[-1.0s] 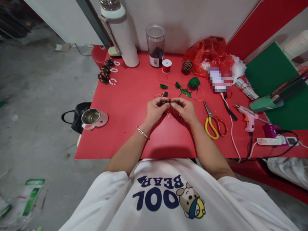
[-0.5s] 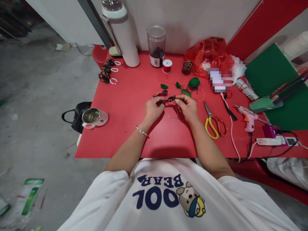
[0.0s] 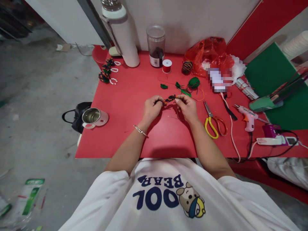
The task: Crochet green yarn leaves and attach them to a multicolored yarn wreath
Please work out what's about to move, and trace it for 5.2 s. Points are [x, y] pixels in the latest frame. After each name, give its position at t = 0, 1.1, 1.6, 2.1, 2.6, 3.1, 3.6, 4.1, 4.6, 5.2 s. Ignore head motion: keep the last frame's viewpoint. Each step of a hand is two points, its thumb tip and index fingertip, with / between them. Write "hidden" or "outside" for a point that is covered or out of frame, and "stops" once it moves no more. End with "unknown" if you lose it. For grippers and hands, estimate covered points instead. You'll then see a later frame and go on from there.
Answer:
multicolored yarn wreath: [168, 100] [163, 105] [167, 111] stops
left hand: [160, 104]/[164, 103] [156, 91]/[153, 89] [170, 101]/[170, 104] [170, 103]/[172, 104] [169, 102]/[171, 104] [171, 102]/[171, 103] [173, 102]/[171, 107] [169, 101]/[170, 106] [171, 103]/[170, 101] [172, 98]/[169, 103]
right hand: [174, 98]/[176, 98] [173, 100]/[175, 100] [172, 101]/[173, 101] [172, 102]/[170, 102] [172, 100]/[170, 99] [172, 99]/[172, 100] [171, 100]/[172, 102] [170, 102]/[170, 100] [173, 98]/[173, 100] [174, 101]/[171, 102]

